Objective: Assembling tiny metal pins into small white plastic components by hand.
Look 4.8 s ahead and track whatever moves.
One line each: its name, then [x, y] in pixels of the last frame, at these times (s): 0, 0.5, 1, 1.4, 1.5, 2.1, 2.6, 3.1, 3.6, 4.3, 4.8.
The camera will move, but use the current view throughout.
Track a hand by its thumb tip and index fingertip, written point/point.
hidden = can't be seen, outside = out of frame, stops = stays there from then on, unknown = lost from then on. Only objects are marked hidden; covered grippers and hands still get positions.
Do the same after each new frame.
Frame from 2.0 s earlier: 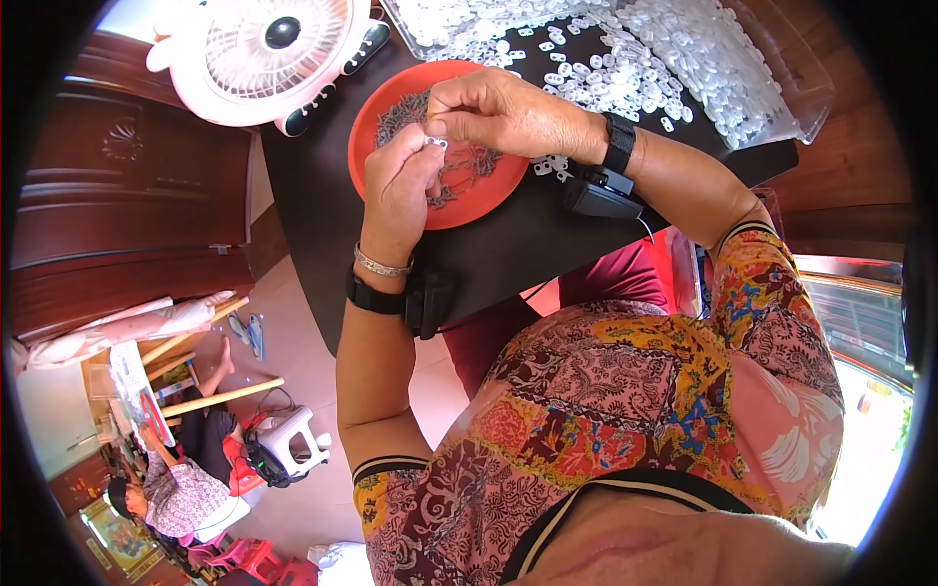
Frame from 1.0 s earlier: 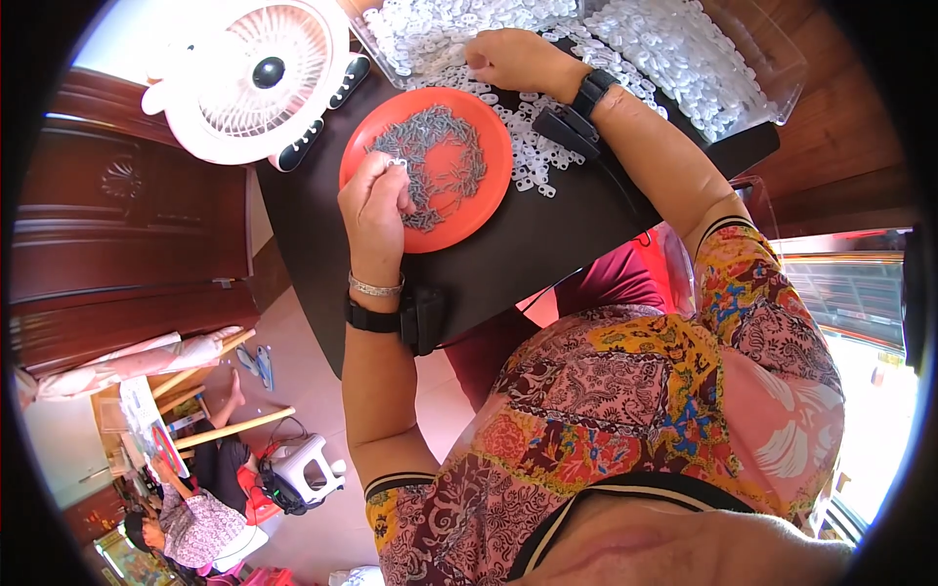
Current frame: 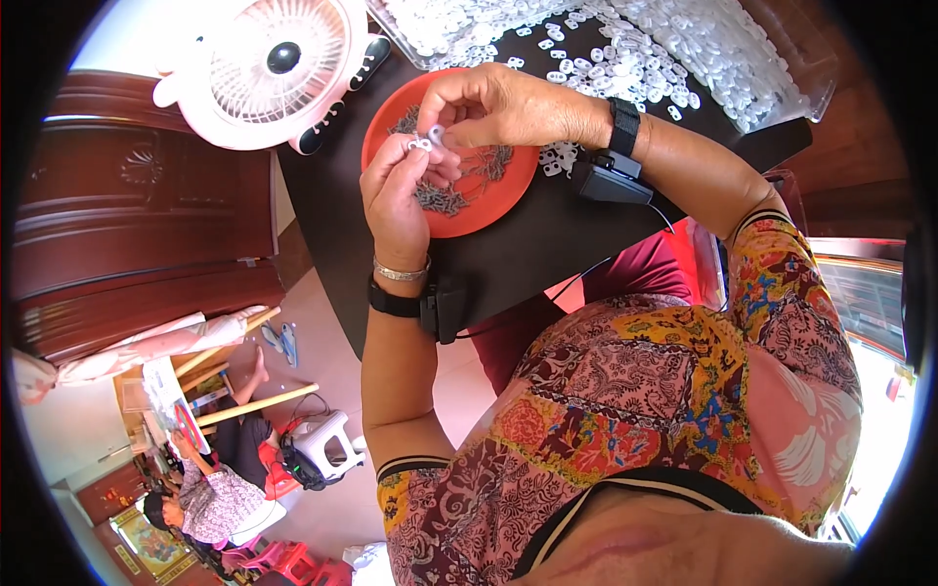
left hand: [417, 151]/[441, 155] [421, 148]/[444, 149] [427, 150]/[440, 167] [433, 149]/[441, 169] [432, 148]/[440, 168] [423, 145]/[444, 149] [417, 142]/[444, 147] [419, 147]/[449, 157] [404, 132]/[432, 137] [415, 127]/[432, 138] [428, 127]/[446, 135]
right hand: [445, 143]/[424, 135] [439, 125]/[432, 124] [438, 115]/[429, 116] [441, 133]/[431, 129] [443, 138]/[431, 130] [445, 165]/[434, 146] [445, 167]/[426, 140] [447, 166]/[438, 150] unknown

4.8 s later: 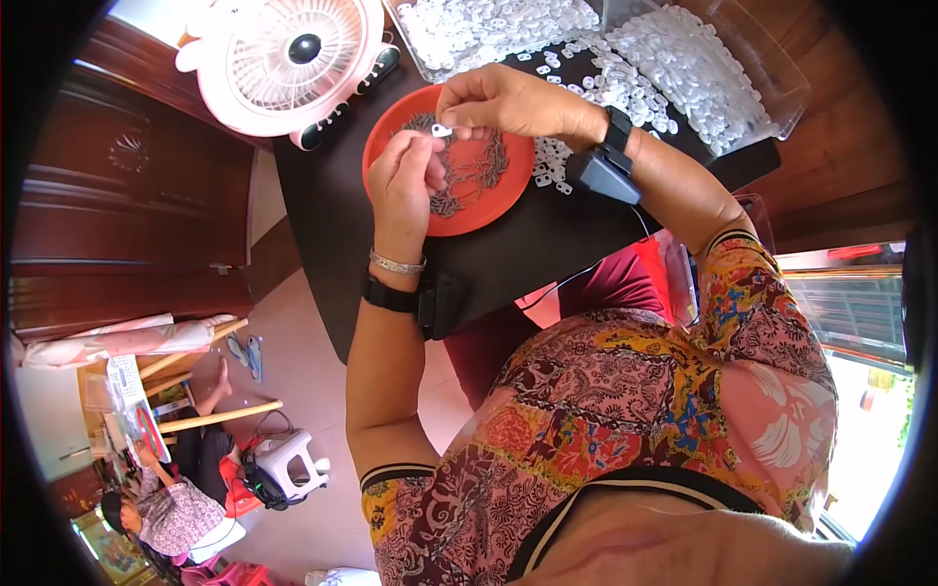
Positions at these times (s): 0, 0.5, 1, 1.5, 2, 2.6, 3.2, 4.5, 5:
small white plastic base piece: [441, 130] [396, 145] [419, 147] [447, 153] [426, 148] [435, 150] [440, 152] [413, 147] [426, 149]
left hand: [424, 139]/[440, 148] [394, 147]/[406, 164] [416, 150]/[424, 168] [446, 158]/[449, 159] [420, 154]/[439, 161] [435, 155]/[446, 166] [438, 158]/[448, 170] [414, 153]/[420, 170] [420, 154]/[427, 170]
right hand: [446, 121]/[447, 127] [478, 155]/[473, 144] [465, 150]/[462, 145] [442, 134]/[442, 141] [439, 143]/[443, 151] [440, 120]/[448, 134] [440, 127]/[445, 139] [495, 48]/[498, 47] [507, 102]/[509, 92]

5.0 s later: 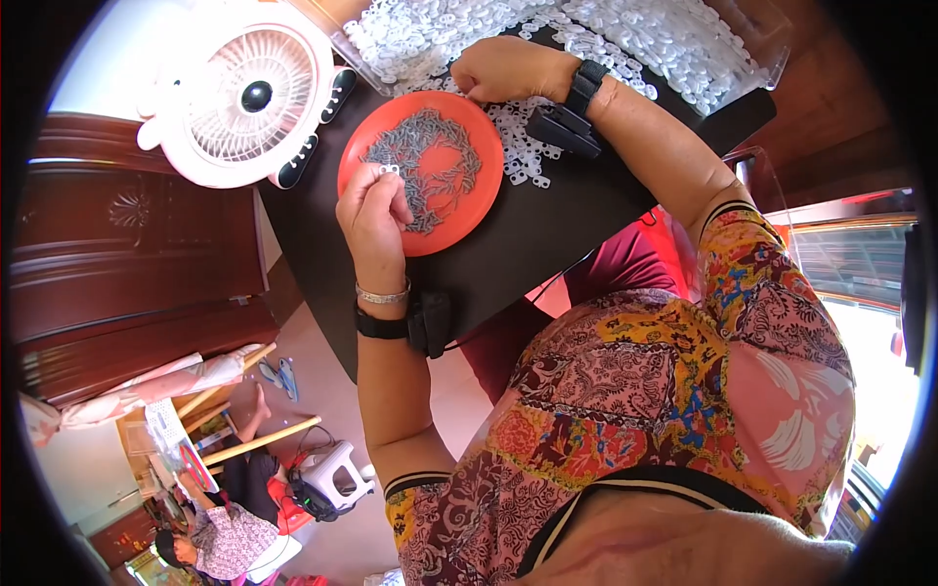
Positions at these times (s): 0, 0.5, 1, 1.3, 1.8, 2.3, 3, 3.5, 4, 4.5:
small white plastic base piece: [390, 170] [401, 169] [399, 176] [395, 174] [402, 174] [394, 166] [397, 171] [396, 173] [407, 177] [409, 178]
small white plastic cap piece: hidden [404, 143] [404, 166] [399, 145] [401, 157] [392, 162] [397, 167] [396, 168] [406, 174] [409, 175]
left hand: [385, 176]/[395, 191] [399, 174]/[415, 179] [394, 182]/[410, 184] [392, 180]/[406, 187] [396, 181]/[407, 197] [391, 176]/[408, 180] [385, 173]/[409, 176] [389, 177]/[408, 178] [384, 177]/[408, 187] [387, 177]/[412, 189]
right hand: [471, 98]/[472, 87] [413, 139]/[395, 137] [417, 186]/[400, 174] [406, 146]/[388, 144] [401, 153]/[391, 153] [411, 184]/[386, 169] [412, 186]/[388, 170] [413, 191]/[382, 174] [413, 199]/[399, 175] [412, 201]/[405, 180]

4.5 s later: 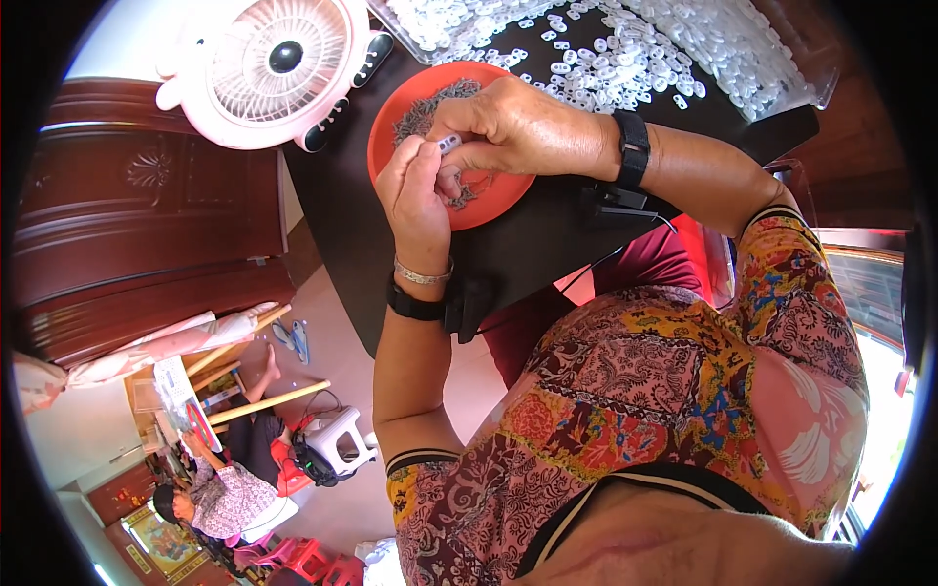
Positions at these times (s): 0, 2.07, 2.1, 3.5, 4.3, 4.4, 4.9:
small white plastic base piece: hidden hidden hidden hidden [444, 131] [442, 131] [404, 135]
left hand: [426, 142]/[450, 157] [416, 144]/[439, 160] [414, 143]/[438, 158] [411, 138]/[432, 156] [448, 134]/[456, 145] [449, 135]/[456, 146] [399, 138]/[411, 143]
right hand: [450, 169]/[445, 147] [438, 172]/[439, 147] [440, 158]/[440, 132] [521, 54]/[517, 45] [456, 132]/[450, 125] [456, 133]/[450, 126] [481, 166]/[477, 149]

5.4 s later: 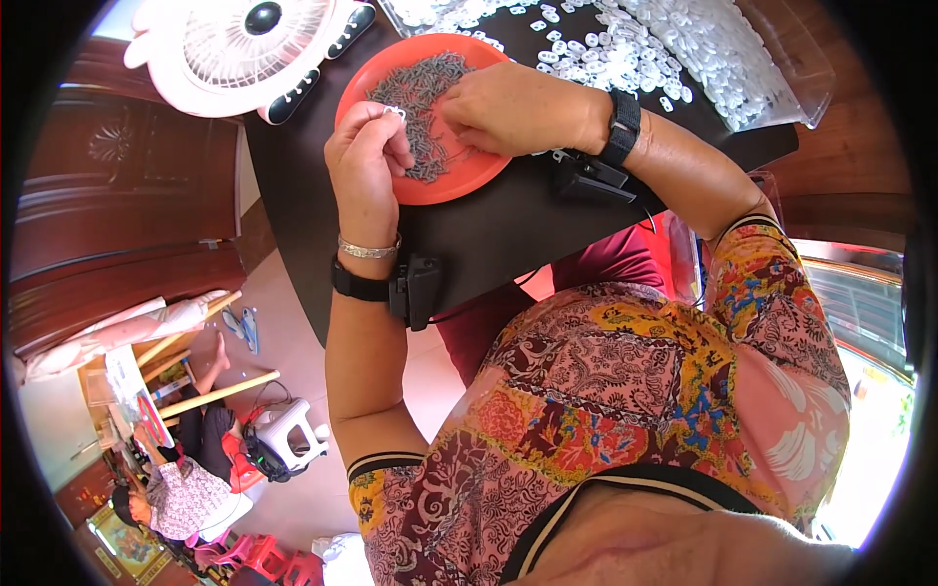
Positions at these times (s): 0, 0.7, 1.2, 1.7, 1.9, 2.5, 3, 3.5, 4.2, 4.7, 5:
small white plastic base piece: [394, 111] [369, 107] [401, 111] [423, 116] [424, 118] [430, 124] [399, 112] [404, 116] [430, 113] [404, 112] [404, 114]
small white plastic cap piece: hidden hidden hidden hidden hidden hidden hidden hidden [422, 86] [421, 86] [419, 110]
left hand: [391, 115]/[399, 122] [361, 111]/[374, 113] [394, 114]/[408, 117] [420, 121]/[428, 131] [419, 124]/[426, 134] [431, 128]/[433, 144] [396, 117]/[404, 125] [398, 122]/[407, 131] [423, 118]/[436, 118] [396, 119]/[412, 118] [394, 117]/[412, 121]
right hand: [472, 132]/[471, 123] [449, 151]/[442, 139] [442, 92]/[445, 99] [435, 101]/[439, 103] [438, 107]/[443, 109] [442, 119]/[451, 111] outside/[542, 0] [541, 21]/[550, 16] [431, 82]/[411, 74] [435, 81]/[420, 78] [435, 124]/[412, 116]

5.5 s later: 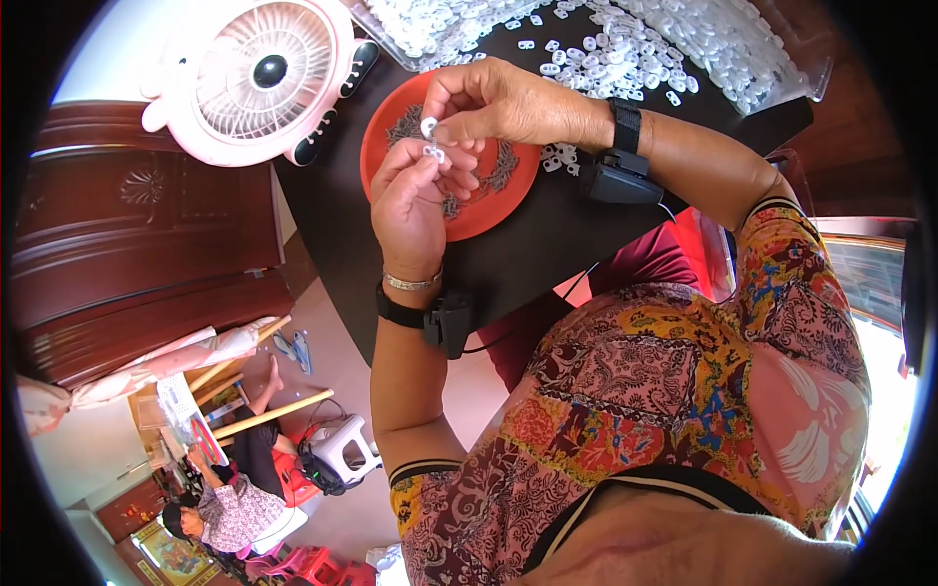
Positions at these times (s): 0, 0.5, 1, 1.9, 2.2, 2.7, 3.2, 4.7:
small white plastic base piece: [434, 152] [446, 156] [414, 151] [428, 149] [430, 150] [431, 147] hidden hidden
small white plastic cap piece: [429, 127] [443, 140] [430, 128] [426, 136] [427, 143] [431, 145] hidden hidden
right hand: [435, 130]/[438, 132] [435, 128]/[429, 132] [438, 130]/[435, 125] [441, 133]/[426, 131] [441, 146]/[431, 141] [445, 160]/[438, 147] [447, 174]/[428, 150] [521, 39]/[522, 33]

